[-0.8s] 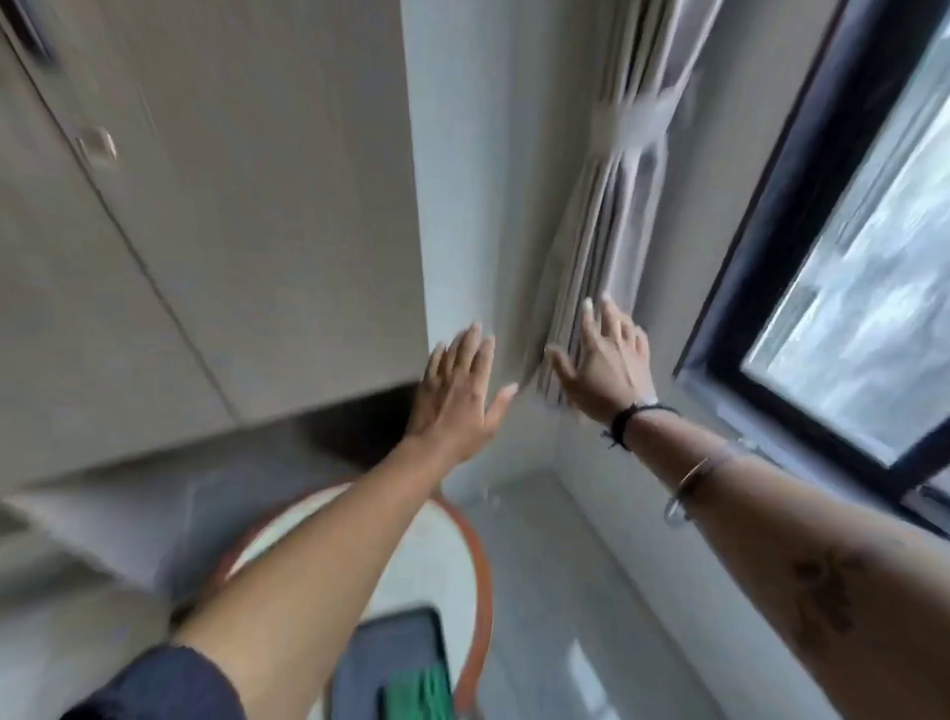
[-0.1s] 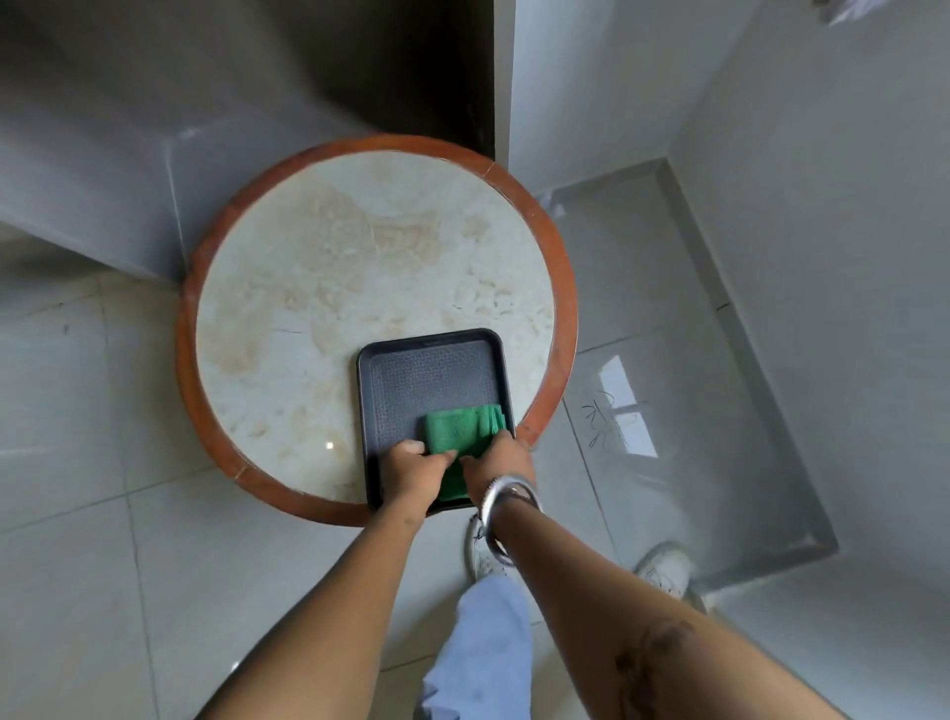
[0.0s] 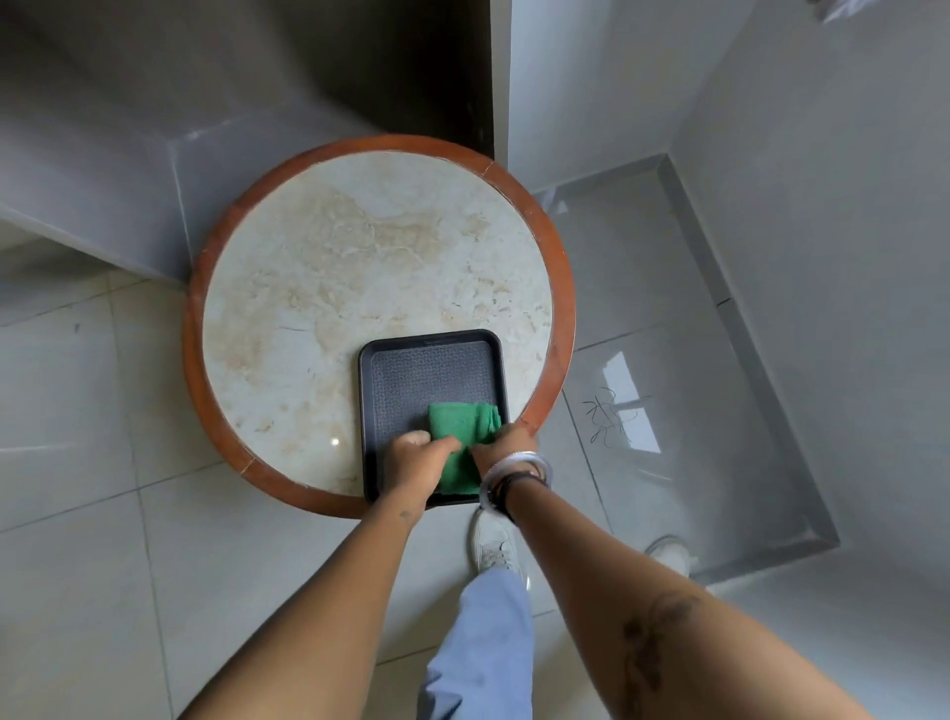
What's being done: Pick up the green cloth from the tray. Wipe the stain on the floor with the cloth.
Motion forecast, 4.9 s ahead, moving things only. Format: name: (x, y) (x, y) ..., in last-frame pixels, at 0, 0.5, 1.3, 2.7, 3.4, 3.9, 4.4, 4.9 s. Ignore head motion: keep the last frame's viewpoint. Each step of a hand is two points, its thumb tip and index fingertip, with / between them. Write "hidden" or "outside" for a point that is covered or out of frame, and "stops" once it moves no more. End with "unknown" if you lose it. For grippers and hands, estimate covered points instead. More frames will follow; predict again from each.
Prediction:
folded green cloth: (463, 441) (630, 417) (628, 431) (640, 422) (608, 434) (605, 447) (586, 373) (642, 458)
left hand: (463, 445)/(446, 457) (609, 424)/(603, 407) (582, 450)/(562, 394) (575, 463)/(560, 403) (576, 462)/(560, 402) (575, 461)/(560, 401) (573, 460)/(561, 403) (570, 449)/(561, 411)
right hand: (476, 453)/(484, 450) (633, 426)/(604, 413) (625, 457)/(619, 436) (631, 439)/(638, 413) (610, 463)/(603, 441) (616, 485)/(602, 456) (578, 402)/(571, 371) (655, 471)/(645, 460)

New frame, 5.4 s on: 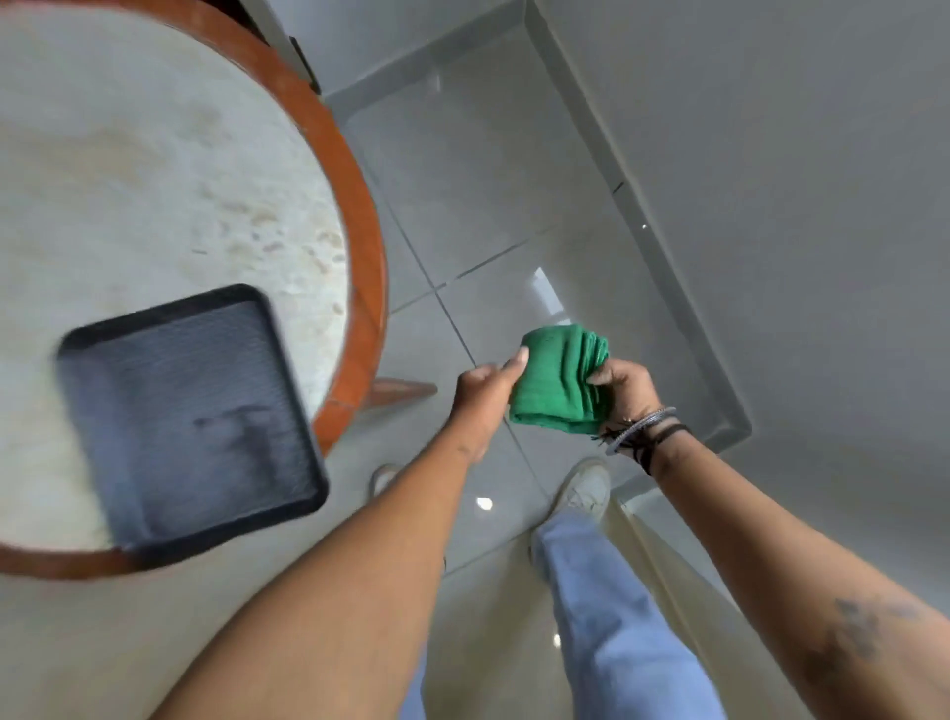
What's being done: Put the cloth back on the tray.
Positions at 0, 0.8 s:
folded green cloth: (560, 380) (238, 460)
left hand: (531, 360)/(525, 378) (226, 467)/(192, 464)
right hand: (584, 382)/(552, 367) (255, 469)/(278, 450)

